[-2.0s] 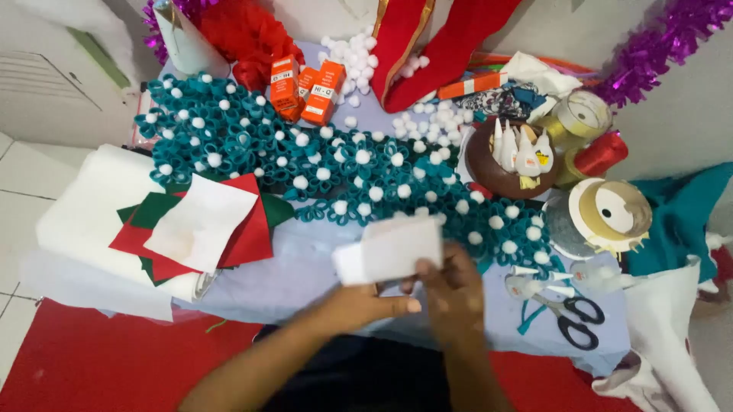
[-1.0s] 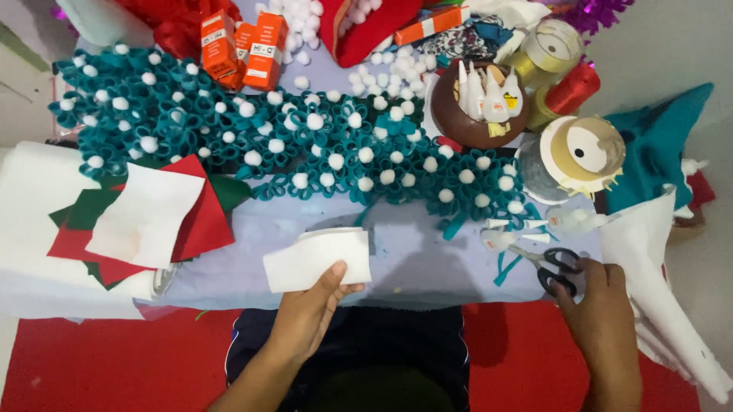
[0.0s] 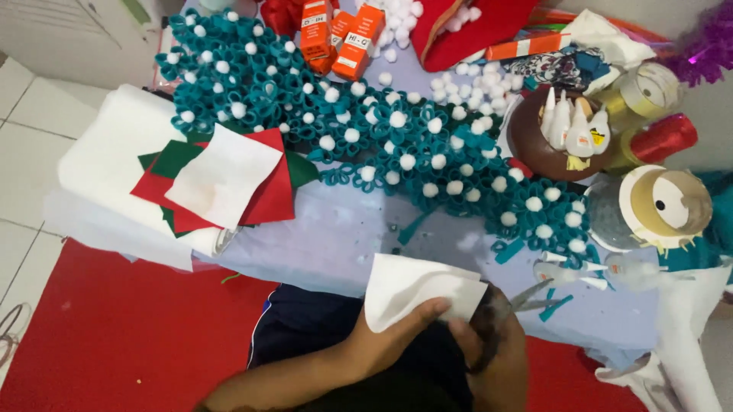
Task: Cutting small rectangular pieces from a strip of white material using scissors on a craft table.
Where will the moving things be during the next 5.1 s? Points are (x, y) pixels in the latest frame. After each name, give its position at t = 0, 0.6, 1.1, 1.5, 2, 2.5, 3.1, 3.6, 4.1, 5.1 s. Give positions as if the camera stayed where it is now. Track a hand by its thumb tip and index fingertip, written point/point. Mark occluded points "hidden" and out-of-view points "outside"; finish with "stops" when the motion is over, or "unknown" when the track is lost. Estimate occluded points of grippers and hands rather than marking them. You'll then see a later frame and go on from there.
folded white felt strip: (421, 291) (418, 282) (389, 259) (401, 276) (395, 277) (394, 270) (383, 265) (383, 259) (389, 242) (403, 248)
black-handled scissors: (504, 309) (492, 300) (463, 318) (435, 335) (440, 333) (432, 333) (427, 341) (449, 336) (425, 349) (472, 345)
left hand: (442, 301)/(455, 272) (378, 264)/(406, 234) (405, 270)/(402, 241) (419, 286)/(423, 270) (427, 295)/(425, 258) (421, 290)/(420, 259) (407, 279)/(406, 250) (408, 275)/(406, 242) (413, 270)/(381, 226) (398, 248)/(360, 191)
right hand: (453, 312)/(471, 279) (447, 299)/(453, 296) (443, 339)/(436, 311) (406, 356)/(405, 313) (412, 347)/(413, 325) (407, 355)/(408, 331) (396, 365)/(408, 325) (416, 350)/(460, 322) (400, 368)/(406, 345) (489, 378)/(417, 339)

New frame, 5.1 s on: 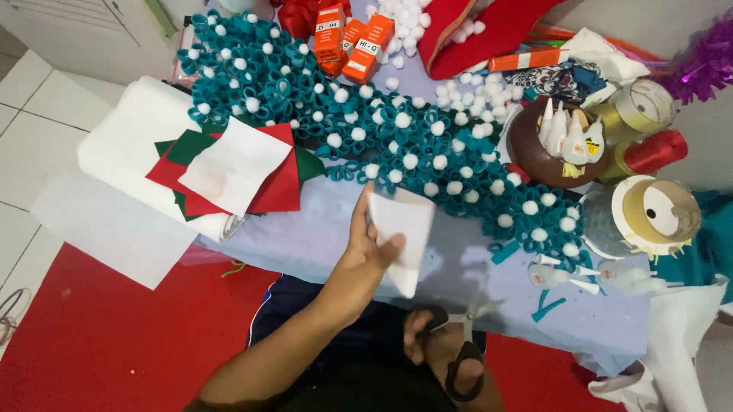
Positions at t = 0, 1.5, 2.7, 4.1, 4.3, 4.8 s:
folded white felt strip: (403, 237) (423, 302) (384, 247) (397, 259) (396, 260) (404, 273)
black-handled scissors: (465, 331) (498, 302) (425, 357) (442, 343) (443, 342) (430, 350)
left hand: (399, 234)/(364, 184) (425, 322)/(429, 306) (396, 256)/(396, 225) (408, 271)/(415, 260) (408, 272)/(412, 261) (416, 281)/(424, 257)
right hand: (481, 363)/(412, 327) (457, 289)/(456, 292) (453, 379)/(378, 388) (454, 364)/(411, 366) (451, 364)/(424, 376) (406, 376)/(391, 369)

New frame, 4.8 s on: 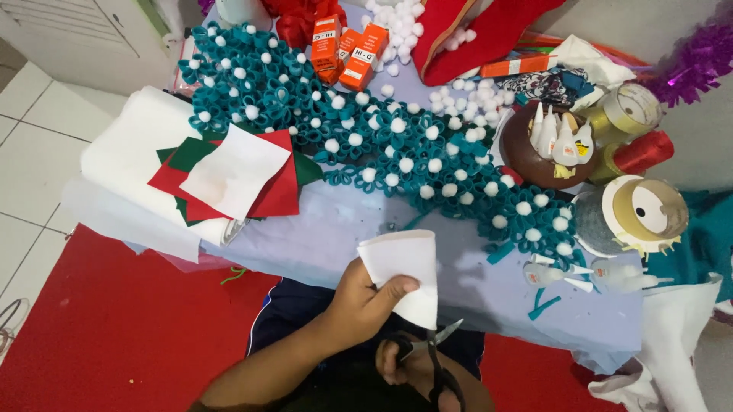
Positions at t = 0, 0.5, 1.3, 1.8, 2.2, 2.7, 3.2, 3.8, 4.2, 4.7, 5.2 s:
folded white felt strip: (403, 272) (391, 268) (394, 280) (386, 277) (385, 272) (395, 287) (390, 276) (377, 252) (375, 245) (379, 253) (373, 259)
black-handled scissors: (429, 350) (431, 356) (439, 356) (437, 360) (430, 353) (429, 359) (434, 347) (419, 363) (416, 373) (419, 357) (427, 356)
left hand: (414, 279)/(422, 257) (401, 275)/(409, 245) (406, 289)/(416, 279) (400, 288)/(408, 280) (397, 283)/(405, 282) (409, 298)/(417, 283) (402, 285)/(407, 269) (388, 258)/(399, 250) (384, 249)/(402, 239) (392, 260)/(408, 246) (386, 267)/(395, 239)
right hand: (407, 376)/(391, 370) (450, 382)/(410, 391) (447, 393)/(413, 375) (443, 377)/(434, 396) (419, 381)/(416, 389) (436, 398)/(387, 391) (459, 378)/(423, 387) (423, 388)/(367, 381) (388, 405)/(382, 410) (430, 385)/(395, 399) (431, 387)/(423, 405)

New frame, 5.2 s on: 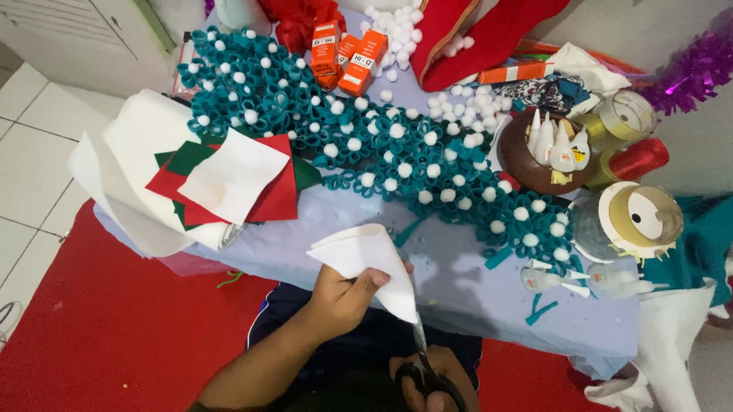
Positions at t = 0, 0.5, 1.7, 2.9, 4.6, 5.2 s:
folded white felt strip: (370, 265) (374, 271) (379, 279) (380, 284) (389, 293) (394, 291)
left hand: (383, 274)/(392, 245) (387, 278)/(400, 254) (394, 287)/(409, 271) (393, 290)/(404, 273) (401, 295)/(413, 265) (401, 288)/(408, 267)
right hand: (428, 395)/(420, 411) (421, 394)/(403, 399) (436, 402)/(393, 394) (433, 388)/(399, 391) (445, 405)/(389, 395) (423, 362)/(392, 358)

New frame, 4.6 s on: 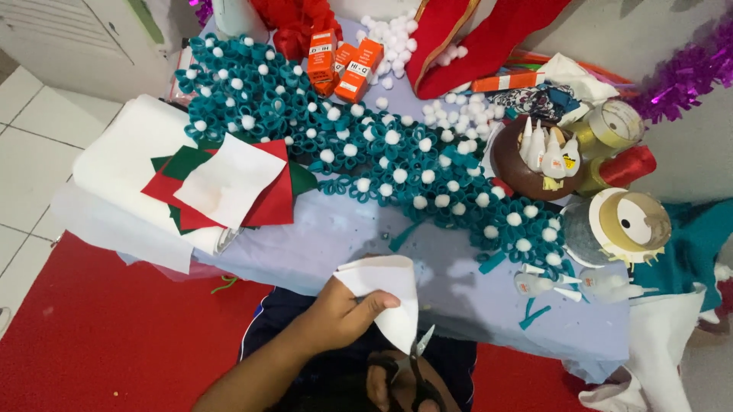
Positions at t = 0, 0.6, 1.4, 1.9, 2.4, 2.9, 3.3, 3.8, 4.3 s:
left hand: (396, 298)/(407, 269) (396, 291)/(403, 271) (392, 293)/(404, 285) (390, 294)/(403, 282) (388, 301)/(401, 285) (396, 302)/(410, 281) (395, 310)/(407, 298) (394, 305)/(405, 295) (382, 301)/(396, 290)
right hand: (439, 408)/(384, 399) (418, 367)/(387, 363) (427, 391)/(394, 399) (428, 395)/(381, 388) (428, 388)/(380, 390) (430, 395)/(391, 391) (430, 398)/(395, 391) (439, 387)/(414, 401) (412, 387)/(380, 395)

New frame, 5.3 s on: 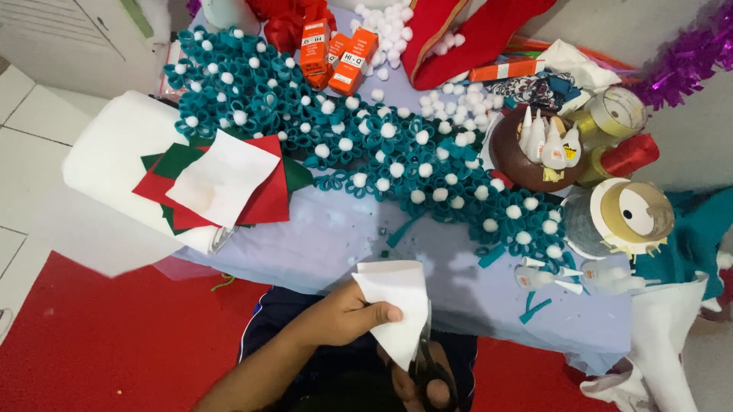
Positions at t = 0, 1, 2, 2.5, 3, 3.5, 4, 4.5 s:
folded white felt strip: (397, 307) (390, 303) (392, 324) (357, 286) (373, 298) (382, 313) (392, 318) (393, 322)
black-handled scissors: (425, 355) (414, 360) (418, 361) (435, 340) (424, 371) (409, 364) (423, 355) (420, 357)
left hand: (400, 310)/(413, 305) (391, 312)/(402, 275) (403, 311)/(387, 302) (363, 269)/(348, 266) (381, 282)/(367, 275) (389, 300)/(375, 290) (391, 298)/(385, 297) (391, 297)/(374, 306)
right hand: outside/(380, 411) (430, 391)/(395, 395) (419, 375)/(394, 383) (453, 380)/(385, 346) (414, 372)/(400, 391) (438, 401)/(378, 403) (435, 382)/(394, 377) (450, 409)/(396, 389)

